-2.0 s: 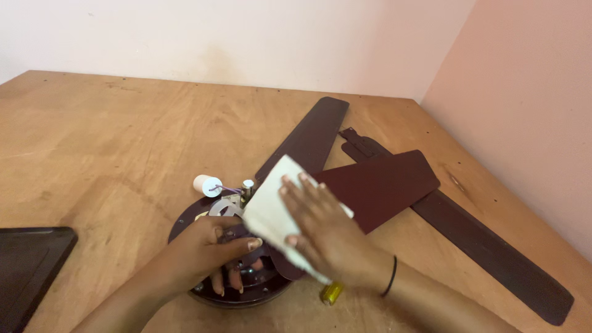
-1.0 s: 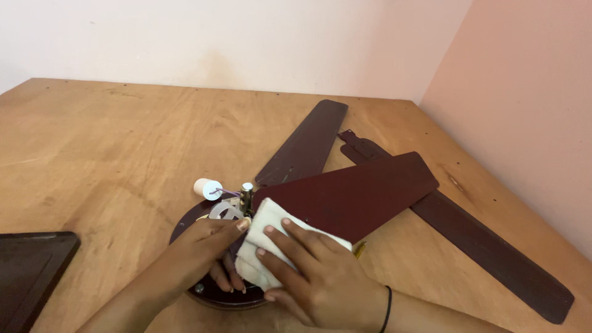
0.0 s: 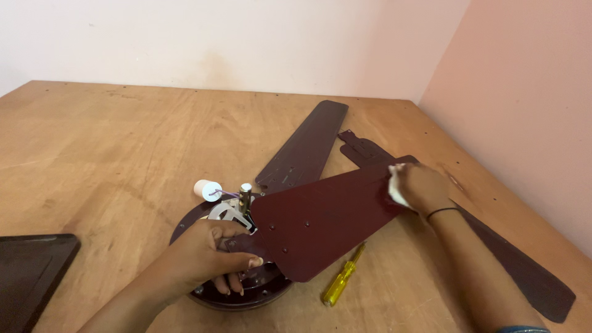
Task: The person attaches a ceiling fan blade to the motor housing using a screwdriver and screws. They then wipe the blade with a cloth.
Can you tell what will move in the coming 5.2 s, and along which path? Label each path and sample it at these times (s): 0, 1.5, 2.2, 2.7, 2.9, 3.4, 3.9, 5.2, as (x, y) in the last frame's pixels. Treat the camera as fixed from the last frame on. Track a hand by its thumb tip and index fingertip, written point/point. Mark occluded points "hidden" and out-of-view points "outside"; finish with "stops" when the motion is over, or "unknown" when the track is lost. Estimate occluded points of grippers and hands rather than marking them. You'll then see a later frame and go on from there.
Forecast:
white cloth: (398, 187) (466, 210) stops
maroon fan blade: (333, 211) (341, 212) (382, 177) (373, 135) (373, 146) (420, 183) (429, 205) (421, 216)
round maroon fan motor housing with one blade: (232, 256) (232, 256) (241, 251) (249, 255) (249, 256) (252, 249) (250, 245) (247, 248)
left hand: (260, 258)/(259, 258) (268, 250)/(267, 255) (230, 193)/(252, 194) (259, 241)/(236, 203) (257, 236)/(238, 199) (282, 254)/(236, 200) (305, 266)/(299, 223) (311, 272)/(315, 230)
right hand: (399, 173)/(407, 193) (374, 215)/(355, 196) (405, 179)/(396, 150) (408, 145)/(405, 98) (406, 151)/(396, 105) (426, 156)/(405, 153) (397, 176)/(404, 184) (378, 196)/(373, 199)

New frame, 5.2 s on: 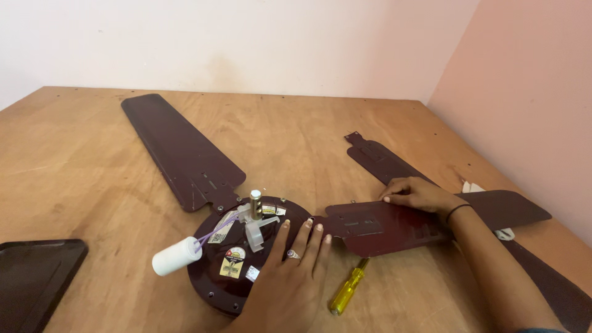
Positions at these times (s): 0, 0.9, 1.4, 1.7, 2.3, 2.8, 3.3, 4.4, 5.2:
left hand: (317, 279)/(321, 236) (317, 284)/(320, 245) (314, 281)/(318, 242) (315, 281)/(319, 241) (315, 283)/(319, 243) (314, 284)/(320, 243) (316, 284)/(321, 241) (318, 286)/(314, 248) (318, 283)/(316, 251)
right hand: (386, 199)/(381, 203) (367, 203)/(368, 196) (381, 191)/(386, 187) (371, 179)/(366, 179) (357, 204)/(354, 209) (342, 185)/(340, 191) (338, 186)/(336, 189) (318, 216)/(318, 212) (322, 211)/(321, 210)

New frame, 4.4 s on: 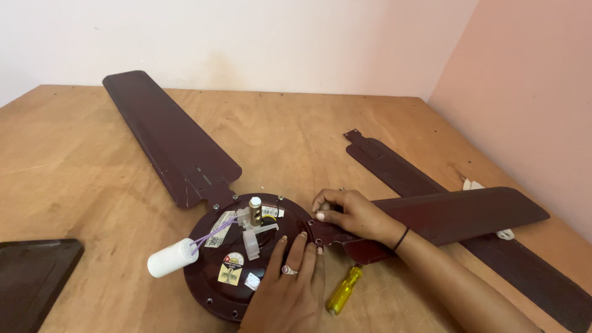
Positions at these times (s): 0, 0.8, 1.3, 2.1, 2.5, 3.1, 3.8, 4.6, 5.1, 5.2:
left hand: (318, 289)/(315, 250) (318, 286)/(316, 253) (319, 287)/(317, 254) (327, 292)/(320, 263) stops

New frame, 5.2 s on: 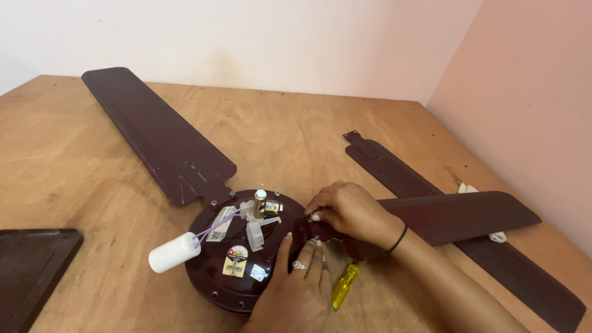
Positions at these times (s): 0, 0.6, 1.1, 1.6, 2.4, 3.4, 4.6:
left hand: (324, 291)/(317, 262) (326, 292)/(318, 263) (324, 291)/(315, 267) (326, 291)/(317, 267) (325, 291)/(317, 269) (328, 289)/(320, 264) (326, 293)/(317, 280)
right hand: (314, 217)/(309, 211) (311, 218)/(308, 211) (311, 221)/(316, 211) (311, 221)/(315, 212) (332, 181)/(335, 178) (324, 235)/(319, 228) (323, 237)/(328, 227)

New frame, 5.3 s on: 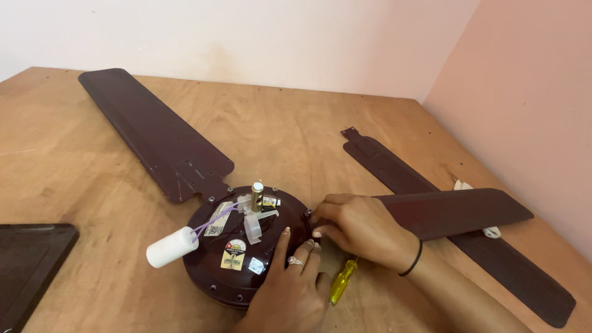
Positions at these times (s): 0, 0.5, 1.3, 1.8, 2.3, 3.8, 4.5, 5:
maroon fan blade: (425, 216) (425, 215) (423, 217) (425, 218) (428, 218) (433, 223) (437, 229) (437, 229)
yellow screwdriver: (344, 278) (344, 278) (344, 278) (344, 278) (344, 278) (327, 297) (321, 183) (313, 179)
left hand: (323, 290)/(314, 276) (322, 288)/(312, 277) (319, 290)/(307, 282) (318, 289)/(308, 280) (316, 289)/(309, 278) (312, 290)/(316, 263) (328, 162)/(319, 151) (327, 159)/(312, 152)
right hand: (318, 231)/(318, 223) (324, 226)/(315, 223) (315, 232)/(317, 222) (319, 229)/(317, 225) (310, 229)/(321, 223) (343, 302)/(343, 298) (328, 168)/(317, 150) (323, 160)/(306, 145)

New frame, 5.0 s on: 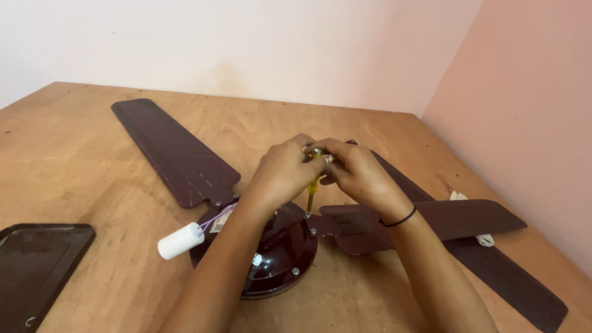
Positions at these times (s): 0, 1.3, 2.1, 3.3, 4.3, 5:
left hand: (327, 162)/(313, 156) (328, 169)/(319, 175) (329, 164)/(324, 152) (333, 187)/(322, 174) (323, 180)/(325, 183) (317, 189)/(317, 179)
right hand: (324, 162)/(308, 149) (334, 168)/(328, 155) (327, 173)/(329, 153) (328, 162)/(338, 158) (320, 159)/(321, 152) (313, 167)/(318, 148)

